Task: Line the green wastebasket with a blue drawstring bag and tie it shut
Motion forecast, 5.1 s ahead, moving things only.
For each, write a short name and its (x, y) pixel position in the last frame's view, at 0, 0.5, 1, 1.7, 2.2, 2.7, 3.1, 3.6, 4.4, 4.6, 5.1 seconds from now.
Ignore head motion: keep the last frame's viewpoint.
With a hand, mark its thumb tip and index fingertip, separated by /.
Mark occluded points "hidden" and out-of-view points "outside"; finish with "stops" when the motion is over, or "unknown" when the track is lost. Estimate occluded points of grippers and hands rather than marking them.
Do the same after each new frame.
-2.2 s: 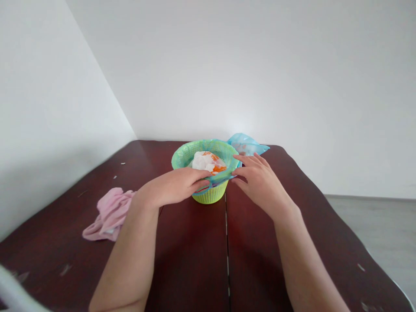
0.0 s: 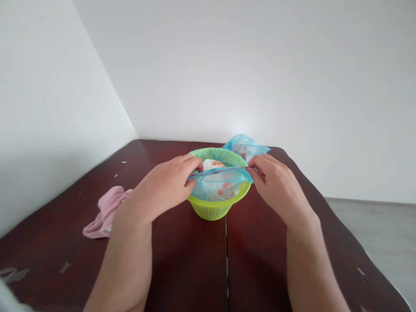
blue drawstring bag with trash: (218, 179) (213, 177) (214, 175) (212, 170) (210, 169) (206, 176) (204, 185) (223, 165) (243, 172) (244, 173) (232, 170)
left hand: (190, 180)/(201, 174) (178, 162)/(186, 163) (186, 169)/(186, 164) (166, 132)/(172, 136) (159, 123)/(172, 130) (155, 137)/(170, 140) (168, 173)/(169, 163) (99, 118)/(155, 102) (135, 142)/(151, 103) (138, 156)/(165, 105) (122, 152)/(184, 111)
right hand: (250, 169)/(249, 175) (251, 158)/(248, 160) (254, 152)/(250, 150) (255, 151)/(253, 153) (250, 149)/(248, 151) (234, 170)/(236, 181) (227, 184)/(232, 188) (306, 137)/(301, 148) (311, 142)/(300, 151) (306, 149)/(296, 146) (349, 196)/(276, 118)

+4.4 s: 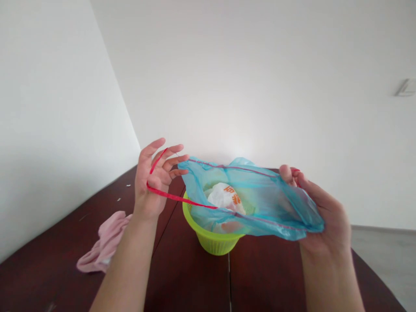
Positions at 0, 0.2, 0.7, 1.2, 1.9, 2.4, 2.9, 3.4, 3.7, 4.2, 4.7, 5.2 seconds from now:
blue drawstring bag with trash: (237, 201) (238, 201) (227, 199) (219, 196) (219, 201) (209, 212) (195, 208) (187, 244) (198, 260) (201, 285) (210, 271) (217, 297)
left hand: (151, 178)/(163, 143) (152, 189)/(174, 143) (142, 188)/(189, 147) (123, 153)/(142, 145) (168, 185)/(178, 152) (116, 154)/(166, 161) (129, 151)/(132, 162) (129, 147)/(193, 141) (280, 222)/(253, 186) (265, 189)/(250, 244) (237, 180)/(247, 228) (259, 239)/(254, 294)
right hand: (295, 173)/(288, 181) (291, 179)/(282, 176) (320, 225)/(265, 150) (253, 207)/(256, 173) unknown

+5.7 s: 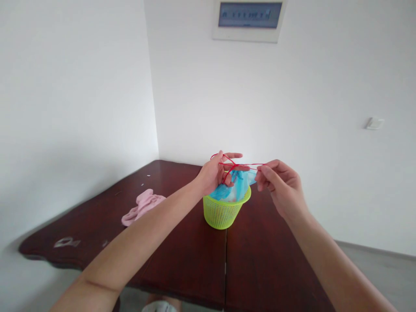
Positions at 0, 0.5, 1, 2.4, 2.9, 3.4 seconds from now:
blue drawstring bag with trash: (232, 186) (236, 191) (244, 195) (234, 187) (285, 152) (259, 183)
left hand: (226, 150)/(241, 156) (253, 163)/(245, 176) (250, 175)/(269, 176) (220, 216)/(219, 190) (215, 214)/(212, 195) (192, 195)/(200, 194)
right hand: (259, 166)/(259, 174) (250, 169)/(243, 172) (253, 158)/(246, 170) (239, 168)/(240, 171) (319, 122)/(317, 112) (252, 161)/(252, 157)

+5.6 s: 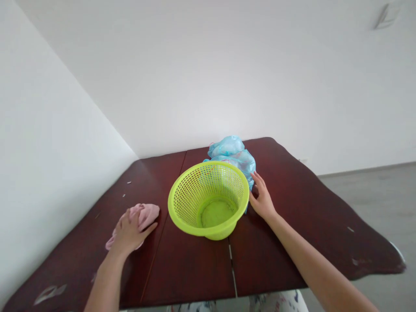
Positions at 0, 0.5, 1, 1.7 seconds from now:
pink towel: (135, 224) (140, 221) (160, 212) (206, 212)
right hand: (246, 190)/(249, 174) (281, 202)/(288, 187) (175, 239)/(166, 170) (217, 226)/(214, 212)

